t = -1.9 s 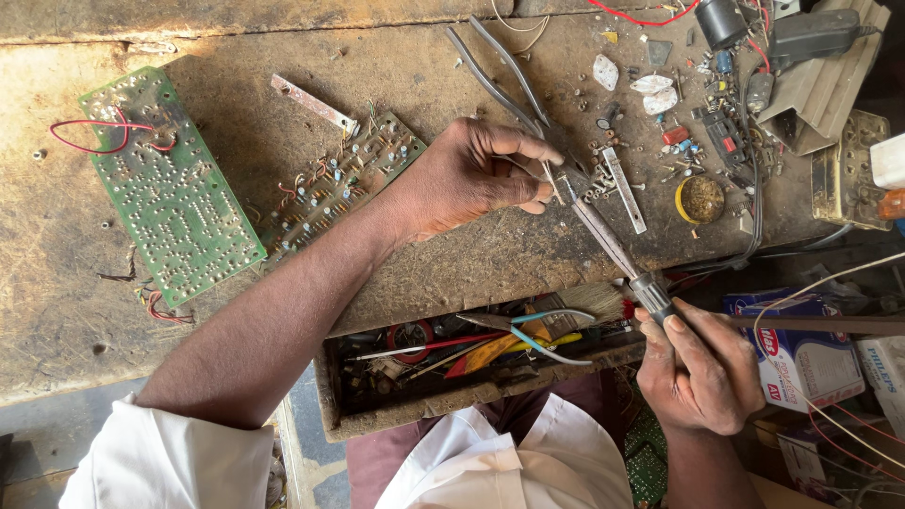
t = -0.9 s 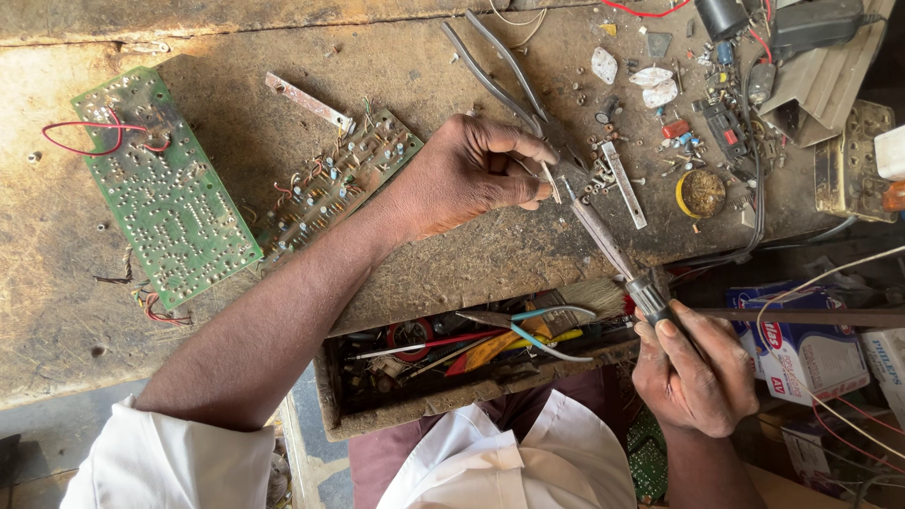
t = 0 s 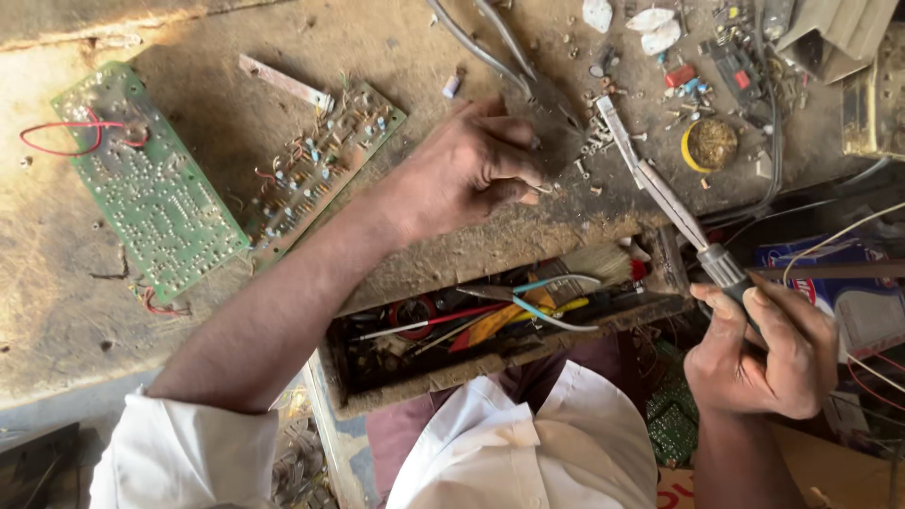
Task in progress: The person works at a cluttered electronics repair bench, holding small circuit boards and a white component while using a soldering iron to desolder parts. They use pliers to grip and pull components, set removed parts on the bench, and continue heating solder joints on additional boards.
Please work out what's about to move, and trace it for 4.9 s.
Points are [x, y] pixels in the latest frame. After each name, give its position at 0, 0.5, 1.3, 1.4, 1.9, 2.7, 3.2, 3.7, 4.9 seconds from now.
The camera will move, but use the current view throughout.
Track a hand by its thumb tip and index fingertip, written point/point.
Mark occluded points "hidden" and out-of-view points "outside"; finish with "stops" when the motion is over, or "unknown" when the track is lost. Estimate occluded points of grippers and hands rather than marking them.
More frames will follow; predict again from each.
soldering iron: [714, 259] [707, 258] [681, 236] [682, 235] [676, 228] [679, 223] [672, 227] [673, 221] [687, 204]
white diamond-shaped transistor: [544, 187] [537, 114] [537, 117] [538, 117] [541, 122] [543, 137] [546, 148] [543, 156] [532, 204]
left hand: [536, 195]/[541, 184] [521, 121]/[531, 110] [516, 127]/[543, 87] [518, 124]/[545, 87] [522, 131]/[548, 101] [523, 147]/[546, 124] [527, 156]/[552, 134] [526, 162]/[550, 144] [518, 207]/[549, 191]
right hand: [727, 285]/[750, 286] [723, 284]/[755, 281] [713, 266]/[723, 258] [716, 266]/[725, 255] [710, 258]/[718, 250] [714, 252]/[712, 238] [707, 237]/[692, 223] [707, 237]/[704, 221] [740, 199]/[731, 194]

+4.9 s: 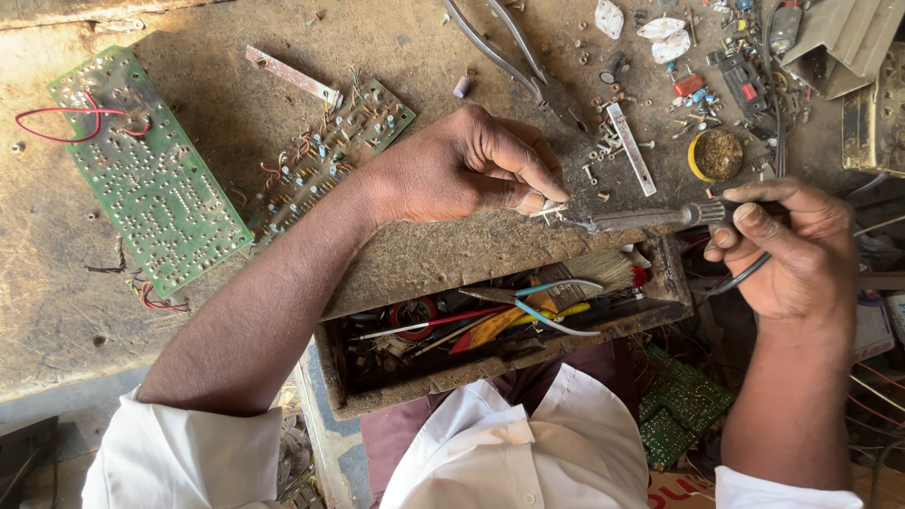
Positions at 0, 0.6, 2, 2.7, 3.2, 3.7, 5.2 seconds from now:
soldering iron: [697, 213] [707, 210] [701, 203] [706, 188] [706, 182] [749, 148] [738, 192]
white diamond-shaped transistor: [549, 211] [550, 208] [543, 205] [545, 203] [543, 197] [545, 151] [551, 151]
left hand: [533, 213]/[566, 198] [531, 210]/[565, 198] [525, 201]/[558, 195] [535, 206]/[562, 196] [534, 196]/[564, 189] [544, 142]/[570, 142] [539, 135]/[565, 109]
right hand: [750, 210]/[741, 205] [758, 214]/[753, 203] [753, 197]/[743, 192] [760, 178]/[747, 179] [761, 175]/[750, 173] [803, 159]/[794, 159] [776, 215]/[782, 198]

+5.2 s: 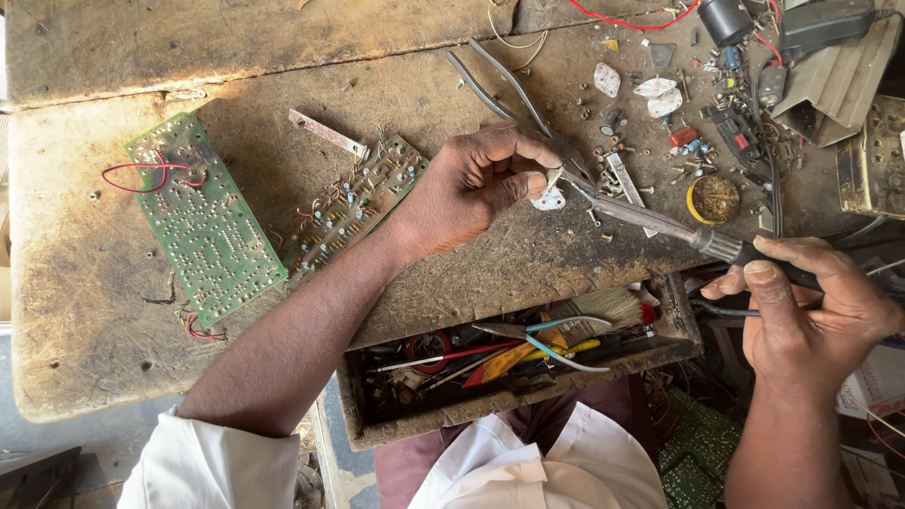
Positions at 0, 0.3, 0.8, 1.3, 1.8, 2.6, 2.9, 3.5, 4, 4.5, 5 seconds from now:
soldering iron: [714, 243] [726, 242] [899, 248] outside outside [850, 190] [817, 182] [803, 178] stops
white diamond-shaped transistor: [552, 180] [551, 181] [549, 175] [545, 180] [520, 182] [538, 176] [547, 181] [551, 206] [556, 207] [557, 215] [557, 216]
left hand: [537, 190]/[559, 169] [539, 189]/[568, 159] [526, 174]/[560, 147] [534, 184]/[556, 165] [527, 162]/[536, 174] [516, 192]/[555, 166] [547, 208]/[564, 167] [550, 238]/[574, 184] [539, 225]/[572, 190] [541, 229]/[572, 200] [541, 230]/[569, 202]
right hand: [759, 263]/[763, 247] [772, 262]/[774, 252] outside outside outside [854, 219]/[872, 205] [820, 219]/[838, 203] [568, 221]/[572, 197] [569, 228]/[578, 204] [571, 227]/[581, 213] [570, 227]/[583, 206]

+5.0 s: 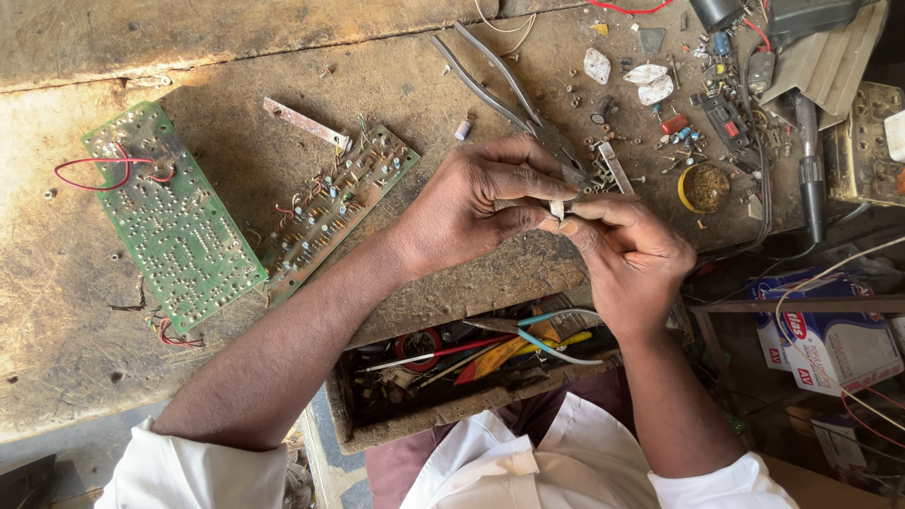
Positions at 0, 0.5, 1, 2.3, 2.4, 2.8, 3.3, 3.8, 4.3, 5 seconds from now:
left hand: [542, 224]/[571, 194] [545, 224]/[571, 193] [544, 226]/[570, 198] [544, 208]/[560, 191] [544, 207]/[555, 190] [541, 215]/[556, 203] [539, 205]/[556, 196] [533, 205]/[555, 193] [532, 208]/[551, 195] [531, 192]/[552, 186]
right hand: [570, 220]/[583, 198] [569, 220]/[582, 192] [568, 222]/[581, 198] [564, 216]/[579, 184] [565, 214]/[574, 186] [564, 210]/[567, 189] [564, 208]/[564, 185] [554, 213]/[565, 186] [554, 214]/[557, 190] [562, 218]/[571, 190]

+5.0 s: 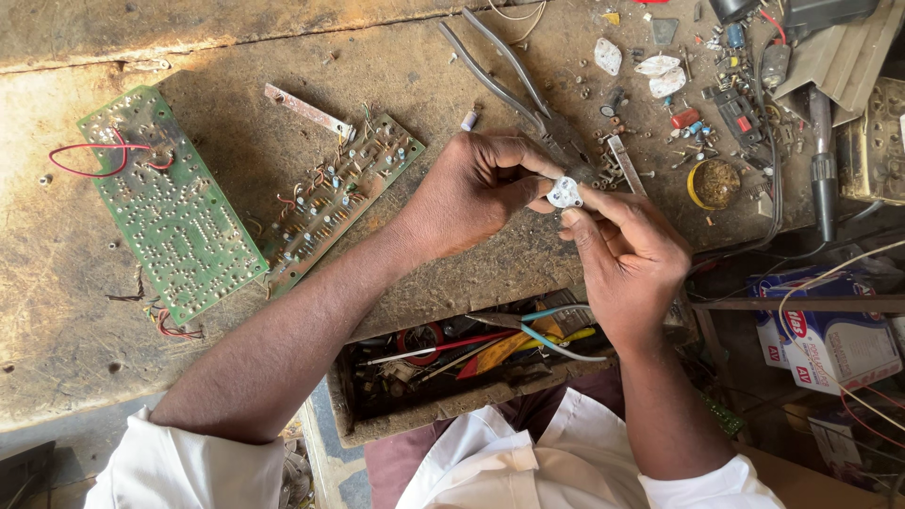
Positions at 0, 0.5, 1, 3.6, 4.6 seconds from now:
white diamond-shaped transistor: [564, 192] [564, 193] [559, 195] [536, 148] [541, 146]
left hand: [541, 188]/[563, 181] [547, 193]/[563, 180] [547, 202]/[558, 194] [538, 125]/[526, 140] [521, 144]/[543, 136]

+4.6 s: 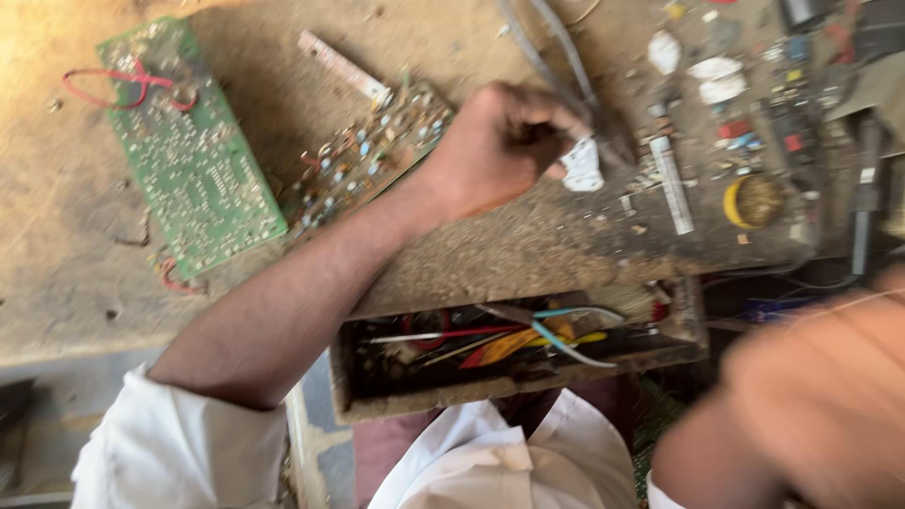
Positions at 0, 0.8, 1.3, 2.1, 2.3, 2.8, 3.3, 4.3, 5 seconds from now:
blue-handled needle-nose pliers: [534, 318] [534, 318] [534, 318] [534, 318] [534, 318] [534, 318] [534, 324] [532, 334] [620, 304]
white diamond-shaped transistor: [583, 175] [583, 175] [582, 178] [661, 77] [639, 74] stops
white diamond-shaped transistor: [580, 150] [596, 159] hidden hidden hidden hidden hidden hidden hidden
white diamond-shaped transistor: [723, 88] [723, 88] [723, 88] [723, 88] [723, 88] [725, 93] [676, 151] [623, 186] [625, 220]
left hand: [558, 144]/[584, 139] [571, 157]/[589, 149] [528, 137]/[542, 126] [528, 137]/[527, 128] [523, 142]/[520, 126] [519, 139]/[527, 116] [588, 163]/[608, 147] [592, 180]/[620, 157] [590, 202]/[618, 189]
right hand: [790, 310]/[897, 320] [616, 194]/[632, 163] [581, 193]/[606, 155] [759, 41]/[770, 16] [734, 85]/[748, 74] [726, 87]/[744, 90] [710, 155]/[715, 152] [547, 368]/[548, 319] [637, 342]/[590, 311]

